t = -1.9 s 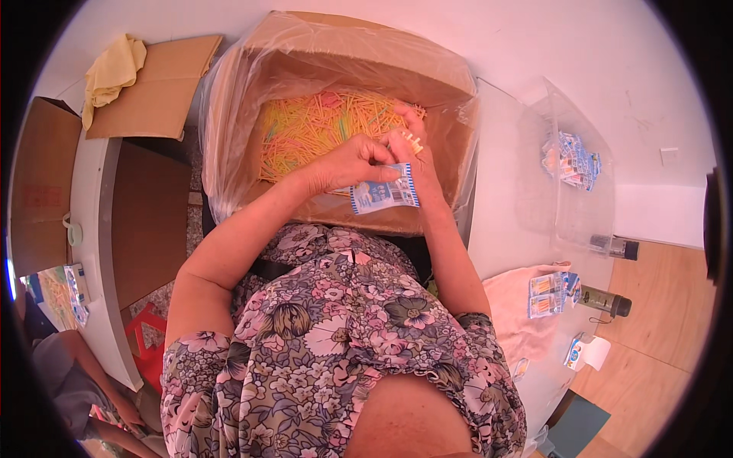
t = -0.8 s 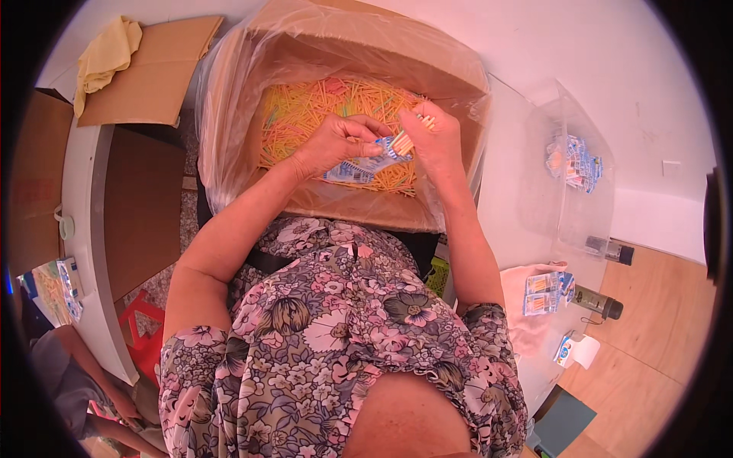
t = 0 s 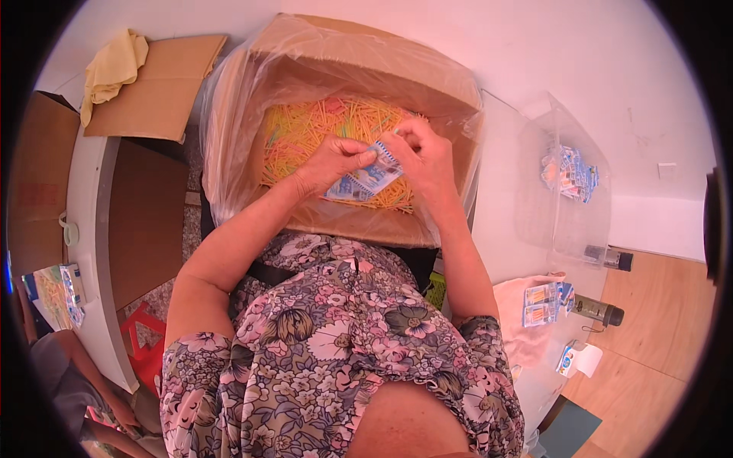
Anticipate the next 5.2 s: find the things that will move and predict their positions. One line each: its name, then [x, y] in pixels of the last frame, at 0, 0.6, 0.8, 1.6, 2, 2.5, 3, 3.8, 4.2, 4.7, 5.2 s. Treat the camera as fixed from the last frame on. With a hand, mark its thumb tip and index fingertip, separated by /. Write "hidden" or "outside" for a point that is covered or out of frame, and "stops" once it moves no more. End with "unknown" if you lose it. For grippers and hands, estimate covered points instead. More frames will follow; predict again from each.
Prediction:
blue and white plastic packet: [377, 168] [486, 262] [542, 292] [540, 310] stops
blue and white plastic packet: [346, 190] [346, 190] [346, 190] [354, 181] [365, 184] [287, 88] [278, 83] stops
left hand: [374, 158]/[381, 159] [365, 151]/[372, 156] [364, 163]/[365, 160] [340, 179]/[346, 168] [357, 194]/[359, 187] [281, 96]/[285, 96] [274, 92]/[277, 89] stops
right hand: [390, 140]/[399, 142] [491, 254]/[499, 240] [548, 305]/[558, 293] [531, 255]/[537, 246] [386, 188]/[390, 179] [350, 128]/[356, 123] [315, 169]/[320, 156] [319, 113]/[314, 117] [318, 123]/[318, 125] [307, 135]/[310, 128] [322, 124]/[318, 131]

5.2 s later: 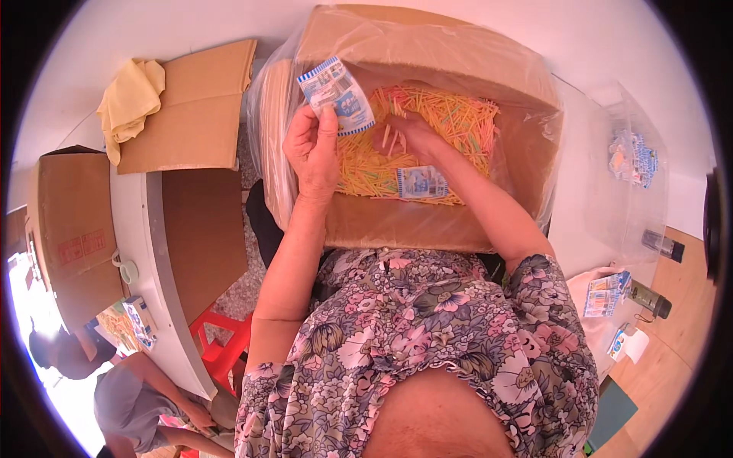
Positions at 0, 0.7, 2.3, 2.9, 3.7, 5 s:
blue and white plastic packet: [336, 97] [374, 121] [475, 198] [463, 169] [468, 170] [609, 293]
bunch of yellow sticks: [394, 133] [416, 127] [477, 155] [507, 204] hidden hidden
left hand: [330, 111]/[333, 103] [363, 129]/[366, 128] [469, 189]/[464, 184] [455, 166]/[459, 167] [456, 169]/[463, 162] [417, 179]/[419, 159]
right hand: [384, 120]/[380, 127] [397, 88]/[400, 98] [462, 148]/[468, 150] [497, 183]/[500, 191] [487, 147]/[489, 142] [613, 283]/[622, 277]

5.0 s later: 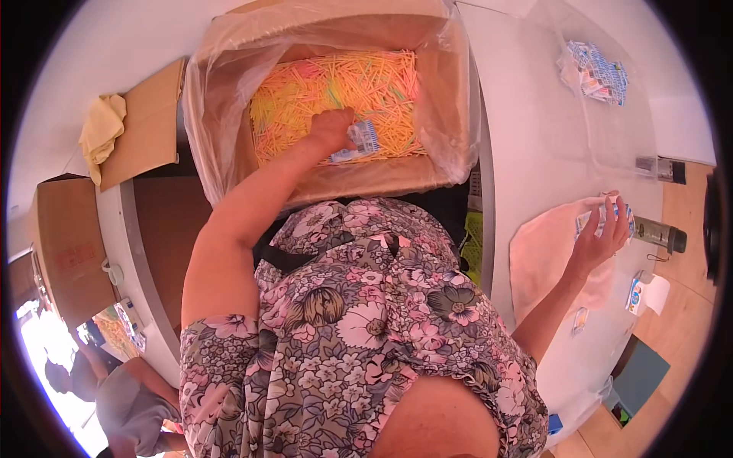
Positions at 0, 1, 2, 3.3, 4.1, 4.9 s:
blue and white plastic packet: [600, 222] [594, 244] stops
blue and white plastic packet: [356, 140] [252, 76] [222, 83] [219, 85] [309, 110] [339, 141]
bunch of yellow sticks: hidden hidden hidden hidden [354, 71] [330, 94]
left hand: [351, 141]/[350, 122] [252, 95]/[256, 89] [227, 94]/[226, 83] [223, 96]/[222, 86] [306, 115]/[314, 111] [343, 135]/[343, 127]
right hand: [602, 208]/[611, 198] [307, 99]/[314, 98] [293, 111]/[294, 103] [274, 79]/[275, 83] [360, 32]/[347, 53] [314, 105]/[325, 92]

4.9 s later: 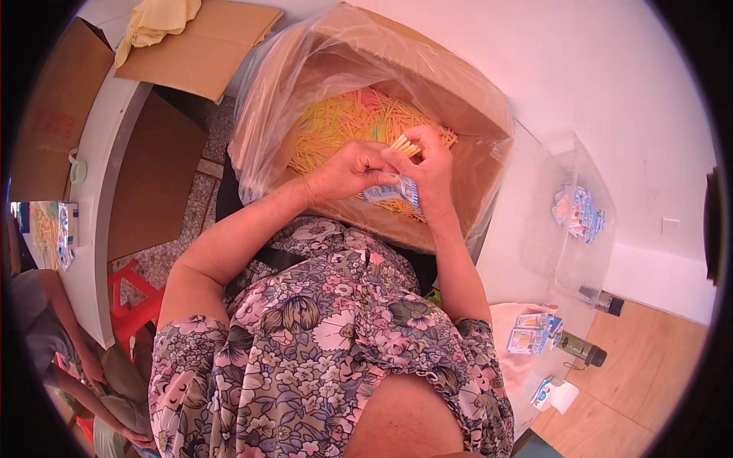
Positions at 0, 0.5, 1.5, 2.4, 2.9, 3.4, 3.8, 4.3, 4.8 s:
blue and white plastic packet: [396, 189] [379, 184] [378, 153] [382, 141] [521, 284] [536, 327] [527, 337] stops
blue and white plastic packet: [371, 181] [371, 181] [371, 181] [371, 181] [371, 181] [371, 181] [371, 180] [403, 198] [323, 82]
bunch of yellow sticks: [405, 145] [385, 138] [413, 142] hidden hidden hidden hidden hidden hidden
left hand: [394, 182]/[396, 175] [373, 175]/[375, 173] [371, 154]/[374, 150] [369, 143]/[376, 141] [345, 129]/[354, 124] [377, 182]/[380, 168] [363, 180]/[367, 165] [395, 198]/[398, 193] [309, 93]/[317, 85]
right hand: [391, 147]/[399, 139] [379, 128]/[386, 134] [410, 116]/[412, 130] [392, 137]/[405, 113] [530, 291]/[547, 282] [539, 320]/[555, 324] [526, 302]/[539, 297] [463, 248]/[477, 237] [366, 138]/[372, 139]

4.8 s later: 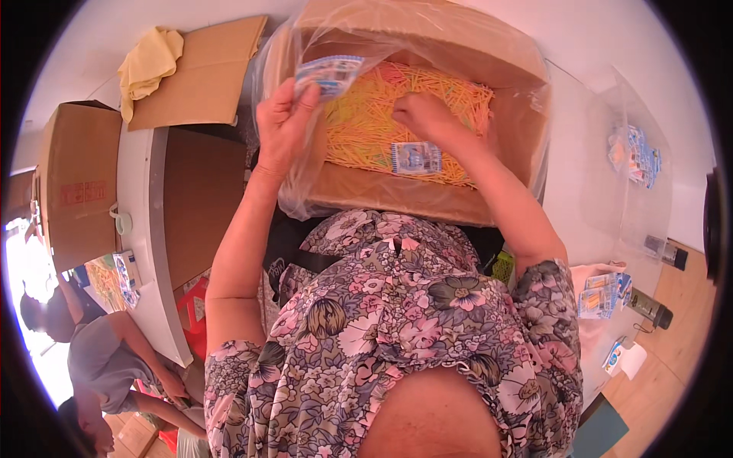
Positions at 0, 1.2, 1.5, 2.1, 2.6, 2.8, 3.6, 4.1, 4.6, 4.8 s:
blue and white plastic packet: [328, 77] [283, 81] [281, 86] [282, 84] [418, 158] [419, 160] [421, 167] [415, 131] [418, 152] [418, 158]
bunch of yellow sticks: hidden [364, 111] [372, 111] [392, 110] [413, 111] [419, 115] [440, 77] [425, 89] [408, 112] [415, 109]
left hand: [318, 92]/[324, 81] [281, 92]/[285, 79] [278, 95]/[281, 82] [279, 93]/[283, 80] [405, 161]/[409, 162] [410, 158]/[411, 158] [415, 167]/[413, 166] [413, 138]/[417, 139] [414, 151]/[415, 149] [415, 154]/[418, 148]
right hand: [398, 116]/[404, 115] [357, 112]/[357, 118] [352, 61]/[343, 66] [347, 65]/[353, 72] [417, 75]/[412, 101] [419, 83]/[399, 100] [428, 62]/[429, 75] [418, 63]/[400, 89] [395, 102]/[388, 93] [389, 109]/[402, 109]

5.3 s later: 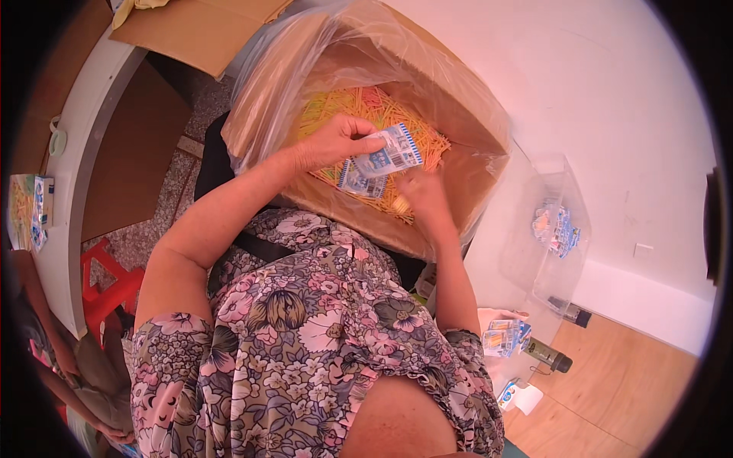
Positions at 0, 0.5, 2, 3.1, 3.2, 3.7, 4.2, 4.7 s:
blue and white plastic packet: [387, 151] [388, 147] [504, 336] stops
blue and white plastic packet: [361, 180] [361, 180] [361, 180] [361, 180] [372, 188] [313, 195] [313, 187] [310, 183]
bunch of yellow sticks: [403, 200] [418, 152] hidden hidden hidden hidden hidden hidden
left hand: [381, 147]/[383, 150] [376, 150]/[379, 145] [372, 169]/[375, 158] [382, 174]/[386, 166] [381, 185]/[383, 177] [314, 190]/[313, 183] [314, 183]/[313, 173] [312, 177]/[314, 168]
right hand: [402, 184]/[403, 187] [416, 118]/[423, 134] [509, 339]/[521, 334] [424, 204]/[431, 190] [414, 196]/[420, 186] [329, 131]/[327, 128] [305, 127]/[305, 118] [325, 121]/[327, 125]

